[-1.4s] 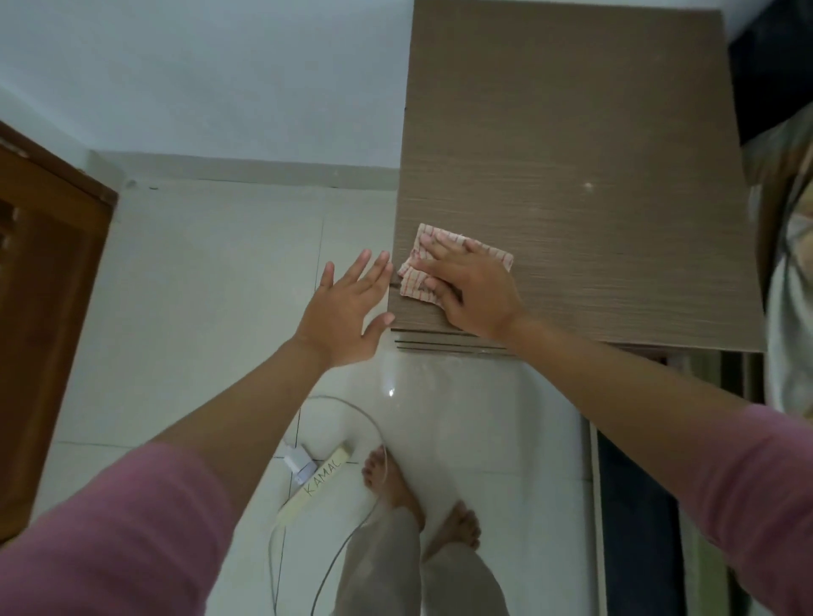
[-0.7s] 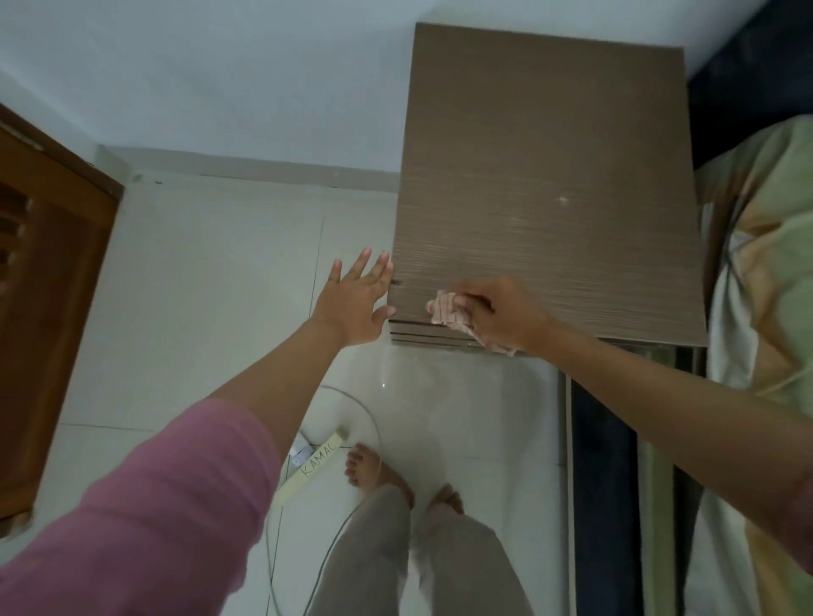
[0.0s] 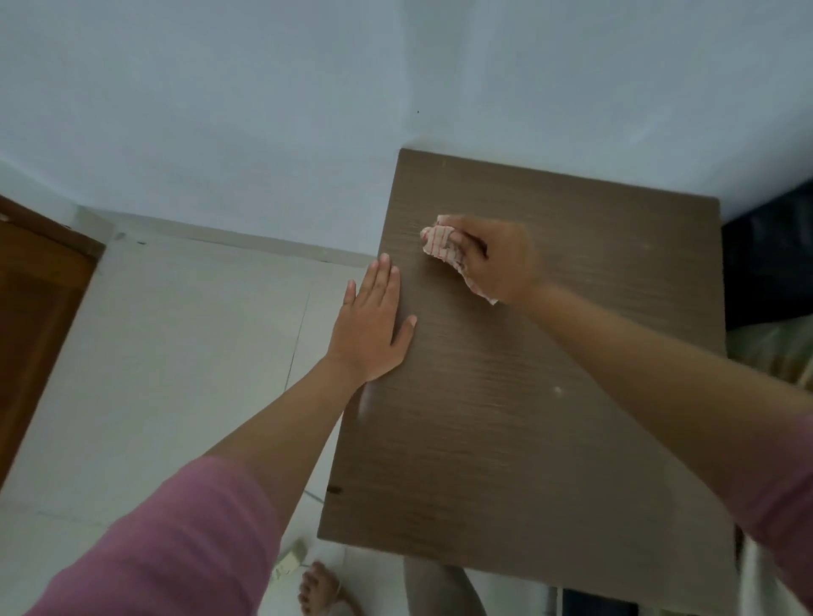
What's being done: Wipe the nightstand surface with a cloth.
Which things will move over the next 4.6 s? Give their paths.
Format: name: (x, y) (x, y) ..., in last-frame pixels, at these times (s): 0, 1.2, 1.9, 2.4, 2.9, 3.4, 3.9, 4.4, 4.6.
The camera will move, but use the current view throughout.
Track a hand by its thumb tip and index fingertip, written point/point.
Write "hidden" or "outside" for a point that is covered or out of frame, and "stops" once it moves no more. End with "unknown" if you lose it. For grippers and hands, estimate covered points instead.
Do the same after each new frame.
red and white checked cloth: (450, 251) (417, 226) (392, 386) (399, 475) (393, 513) (377, 564) (382, 559) (384, 564) (378, 577)
left hand: (412, 312)/(393, 262) (405, 295)/(378, 251) (326, 511)/(342, 450) (334, 525)/(335, 457) (334, 511)/(332, 460) (329, 524)/(338, 481) (330, 511)/(340, 491) (327, 513)/(336, 495) (328, 516)/(337, 497)
right hand: (461, 235)/(444, 219) (405, 234)/(391, 221) (380, 399)/(368, 379) (381, 482)/(370, 459) (380, 515)/(371, 493) (373, 556)/(360, 538) (377, 558)/(361, 550) (375, 564)/(364, 553) (373, 578)/(362, 563)

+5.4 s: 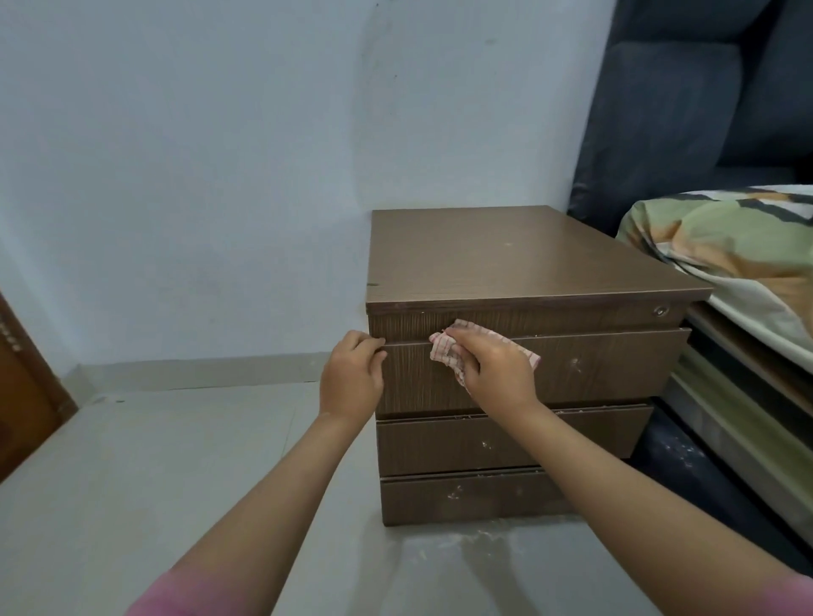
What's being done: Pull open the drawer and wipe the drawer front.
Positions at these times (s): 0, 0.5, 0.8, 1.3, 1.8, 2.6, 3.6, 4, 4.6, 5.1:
red and white checked cloth: (470, 349) (450, 353) (470, 360) (537, 365) (612, 361) (697, 356) (668, 382) (657, 369) (624, 375) (607, 397)
tall brown wood-grain drawer: (528, 372) (534, 385) (538, 387) (536, 389) (539, 389) (528, 390) stops
left hand: (381, 353)/(382, 344) (373, 361)/(380, 355) (374, 364)/(379, 360) (374, 367)/(380, 363) (375, 368)/(380, 364) (375, 368)/(378, 365) stops
right hand: (461, 349)/(451, 331) (432, 363)/(422, 339) (455, 365)/(445, 343) (533, 346)/(524, 333) (611, 343)/(603, 330) (711, 338)/(700, 330) (688, 378)/(682, 373) (646, 363)/(682, 360) (626, 385)/(666, 384) (593, 398)/(631, 395)

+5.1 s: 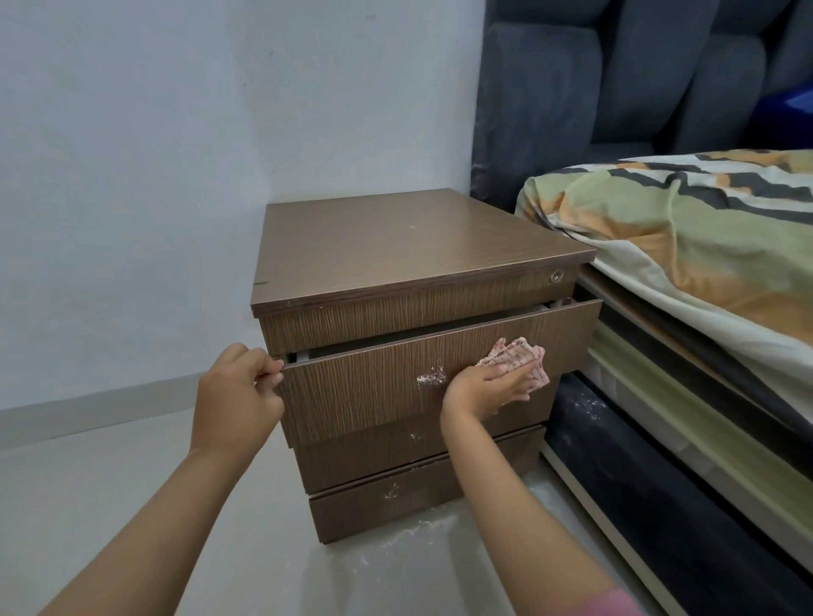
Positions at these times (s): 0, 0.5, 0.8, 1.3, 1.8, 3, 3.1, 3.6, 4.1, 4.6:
red and white checked cloth: (516, 366) (465, 346) (465, 370) (482, 388) (436, 395) (365, 380) (349, 378) (371, 410) (345, 402) (431, 359)
left hand: (269, 380)/(275, 377) (269, 386)/(276, 383) (269, 386)/(275, 382) (271, 384)/(277, 382) (272, 382)/(279, 377) (270, 377)/(281, 369) (270, 377)/(280, 369) (268, 375)/(279, 366) (271, 376)/(282, 367) (267, 361)/(276, 354)
right hand: (503, 369)/(537, 361) (455, 347)/(501, 334) (452, 365)/(491, 358) (478, 401)/(518, 391) (416, 399)/(457, 386) (346, 387)/(395, 364) (317, 382)/(369, 359) (348, 418)/(398, 401) (312, 407)/(360, 382) (400, 364)/(446, 345)

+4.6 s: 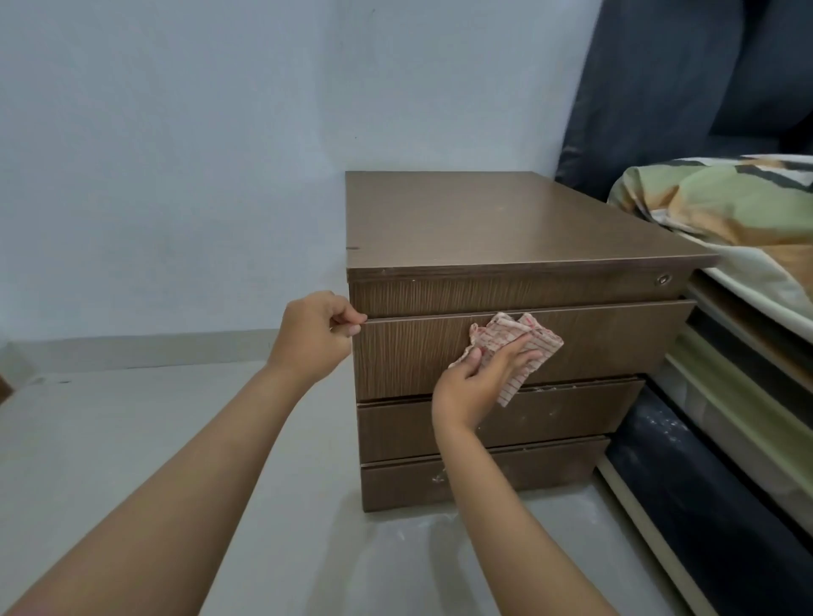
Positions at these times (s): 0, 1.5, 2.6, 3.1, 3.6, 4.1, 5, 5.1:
red and white checked cloth: (513, 349) (499, 385) (471, 407) (527, 402) (578, 397) (610, 391) (646, 384) (650, 382)
tall brown wood-grain drawer: (521, 351) (525, 373) stops
medium brown wood-grain drawer: (498, 420) (511, 428) (509, 435) stops
left hand: (350, 328)/(360, 321) (367, 424)/(365, 394) (367, 420)/(369, 414) stops
right hand: (478, 349)/(531, 336) (482, 406)/(517, 381) (448, 400)/(478, 387) (502, 398)/(534, 385) (556, 392)/(586, 381) (588, 390)/(619, 379) (631, 384)/(661, 376) (636, 385)/(666, 377)

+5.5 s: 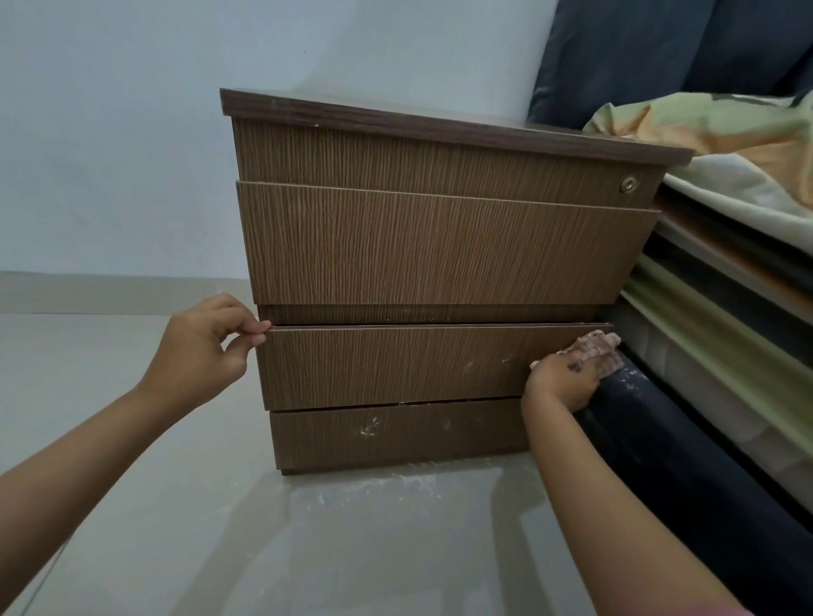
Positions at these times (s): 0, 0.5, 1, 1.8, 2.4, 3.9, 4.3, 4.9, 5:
red and white checked cloth: (591, 354) (571, 345) (557, 333) (610, 328) (573, 364) (481, 382) (443, 356) (414, 357) (401, 353)
right hand: (577, 355)/(592, 351) (560, 357)/(581, 346) (533, 320)/(553, 307) (600, 315)/(608, 308) (558, 360)/(588, 352) (459, 381)/(503, 366) (411, 350)/(463, 332) (390, 356)/(446, 337) (375, 355)/(430, 334)

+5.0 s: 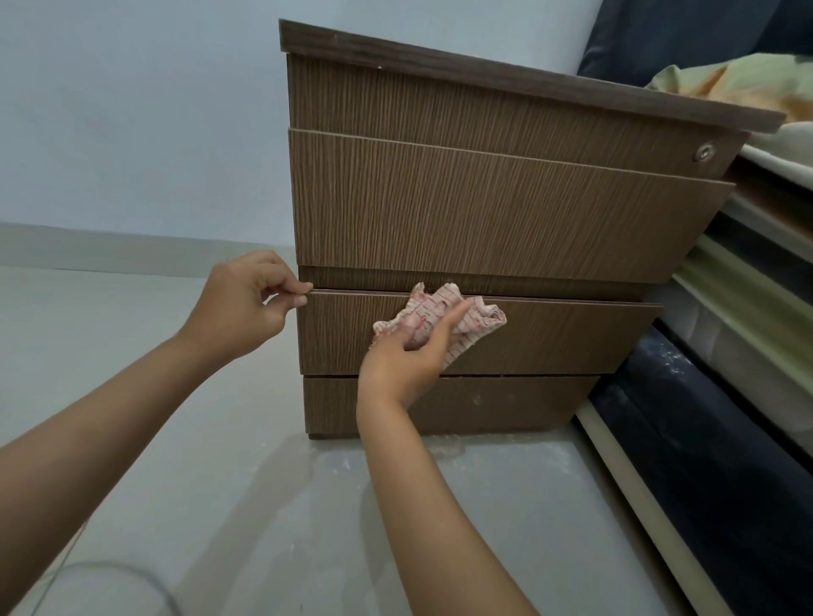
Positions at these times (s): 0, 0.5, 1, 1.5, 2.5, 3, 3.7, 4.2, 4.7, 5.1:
red and white checked cloth: (443, 323) (441, 352) (380, 326) (397, 327) (443, 358) (482, 355) (491, 347) (492, 349) (491, 348) (461, 377)
left hand: (302, 298)/(309, 290) (301, 297)/(308, 291) (297, 296)/(306, 290) (298, 296)/(308, 290) (295, 295)/(304, 289) (307, 302)/(304, 290) (306, 296)/(304, 281) (311, 404)/(317, 372) (306, 384)/(313, 370) (301, 390)/(314, 380)
right hand: (416, 323)/(475, 304) (414, 345)/(475, 332) (344, 331)/(396, 305) (364, 325)/(426, 305) (411, 357)/(469, 337) (452, 353)/(512, 336) (461, 350)/(517, 330) (461, 350)/(516, 331) (460, 348)/(517, 329) (435, 383)/(490, 359)

